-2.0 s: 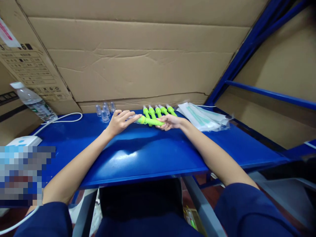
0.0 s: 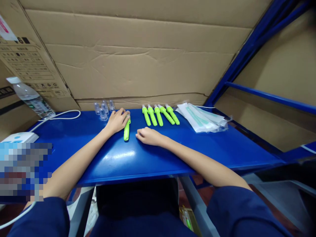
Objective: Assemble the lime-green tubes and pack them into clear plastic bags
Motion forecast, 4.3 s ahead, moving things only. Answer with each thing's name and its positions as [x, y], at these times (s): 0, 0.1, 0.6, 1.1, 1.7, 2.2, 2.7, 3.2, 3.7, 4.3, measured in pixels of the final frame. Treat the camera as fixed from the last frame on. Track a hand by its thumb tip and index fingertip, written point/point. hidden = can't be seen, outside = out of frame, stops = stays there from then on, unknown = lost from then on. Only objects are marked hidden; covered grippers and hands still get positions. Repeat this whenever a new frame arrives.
lime-green tube: [127, 130] [125, 129] [124, 125] [127, 120] [119, 120] [120, 117] stops
lime-green tube: [146, 116] [146, 116] [146, 116] [146, 116] [146, 116] [146, 116] [146, 116] [146, 116] [145, 120] [143, 125]
left hand: [128, 118]/[130, 114] [132, 121]/[131, 119] [135, 124]/[129, 126] [132, 126]/[131, 120] [121, 118]/[122, 117] [108, 110]/[109, 103] [106, 113]/[103, 107] [109, 115]/[107, 108] [111, 114]/[110, 107] [110, 112]/[110, 107]
right hand: [136, 135]/[140, 139] [139, 131]/[142, 134] [143, 126]/[145, 128] [143, 126]/[145, 128] [147, 120]/[146, 119] [147, 122]/[145, 119] [147, 123]/[145, 119] [146, 124]/[145, 120] [141, 125]/[141, 122] [139, 132]/[139, 131]

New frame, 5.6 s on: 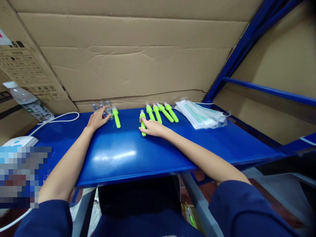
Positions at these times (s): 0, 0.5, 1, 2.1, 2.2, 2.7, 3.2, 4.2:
lime-green tube: [143, 123] [145, 125] [145, 128] [146, 116] [147, 118] [147, 123] [137, 117] [138, 114]
clear plastic cap: [107, 113] [108, 110] [125, 113] [133, 116] [135, 119] [136, 123] [123, 116] [124, 114]
left hand: [111, 115]/[110, 107] [112, 112]/[107, 104] [125, 113]/[119, 108] [135, 120]/[134, 115] [136, 123]/[137, 117] [143, 127]/[135, 120] [131, 116]/[125, 115] [133, 119]/[126, 113]
right hand: [140, 129]/[140, 122] [145, 133]/[141, 117] [140, 129]/[142, 123] [147, 114]/[148, 114] [147, 115]/[147, 115] [142, 116]/[144, 122] [150, 113]/[150, 110] [151, 107]/[155, 117]

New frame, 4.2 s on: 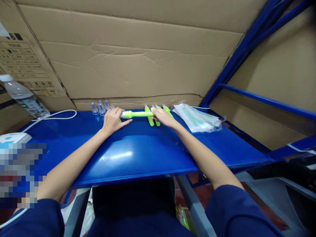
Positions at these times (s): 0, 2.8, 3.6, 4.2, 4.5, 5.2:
lime-green tube: [137, 115] [139, 122] [138, 118] stops
clear plastic cap: [123, 115] [127, 122] [124, 120] [125, 120] [126, 120] [125, 117]
left hand: [132, 120]/[125, 113] [133, 126]/[124, 122] [131, 122]/[123, 119] [132, 122]/[123, 120] [133, 125]/[122, 120] [131, 122]/[123, 113]

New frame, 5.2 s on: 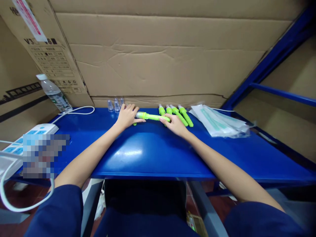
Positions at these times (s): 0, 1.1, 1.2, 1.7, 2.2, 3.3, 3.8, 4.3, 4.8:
lime-green tube: [153, 117] [150, 122] [148, 124] [145, 124] [142, 125] [136, 115] stops
lime-green tube: [162, 112] [162, 112] [162, 112] [162, 112] [162, 112] [162, 112] [162, 112] [162, 112] [163, 121]
clear plastic cap: [139, 115] [140, 115] [137, 115] [138, 115] [136, 110] [134, 104] stops
left hand: [145, 120]/[138, 111] [136, 118]/[134, 115] [137, 118]/[134, 115] [136, 117]/[134, 115] [147, 120]/[145, 118] [140, 123]/[137, 120] [139, 122]/[137, 119] [120, 106]/[118, 98] [119, 107]/[117, 102]
right hand: [159, 118]/[160, 122] [152, 127]/[153, 115] [150, 133]/[148, 119] [149, 133]/[143, 125] [149, 133]/[148, 132] [163, 119]/[160, 121] [169, 116]/[166, 118] [168, 117]/[165, 113] [163, 119]/[163, 123]

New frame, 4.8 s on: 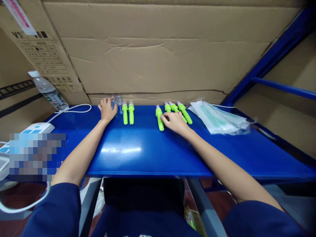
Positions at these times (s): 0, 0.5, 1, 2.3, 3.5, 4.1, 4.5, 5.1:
lime-green tube: [159, 118] [160, 118] [160, 115] [158, 116] [153, 119] [154, 119] [153, 119] [147, 111]
clear plastic cap: [113, 104] [115, 104] [116, 105] [116, 104] [135, 108] [142, 118] [139, 118] [129, 112]
left hand: [116, 105]/[114, 100] [119, 108]/[117, 101] [120, 110]/[116, 101] [120, 110]/[117, 101] [141, 110]/[134, 104] [147, 122]/[148, 115] [148, 123]/[148, 114] [139, 115]/[137, 106]
right hand: [161, 116]/[161, 120] [158, 121]/[156, 116] [160, 120]/[159, 109] [160, 121]/[155, 111] [154, 123]/[146, 112] [154, 118]/[152, 116] [154, 118]/[153, 115] [160, 114]/[158, 107]

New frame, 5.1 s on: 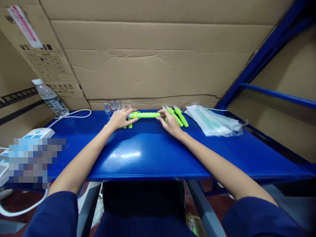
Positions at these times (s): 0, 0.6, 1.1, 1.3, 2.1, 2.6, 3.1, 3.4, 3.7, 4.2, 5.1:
left hand: [137, 119]/[136, 110] [139, 122]/[136, 112] [141, 123]/[139, 112] [140, 122]/[138, 113] [139, 120]/[134, 114] [138, 118]/[134, 115] [140, 124]/[134, 116] [139, 124]/[132, 118] stops
right hand: [157, 118]/[155, 112] [160, 116]/[157, 113] [161, 115]/[162, 123] [160, 114]/[160, 121] [155, 119]/[156, 115] [156, 118]/[156, 117] [157, 116]/[159, 123] [155, 117]/[157, 123] [153, 121]/[153, 118] stops

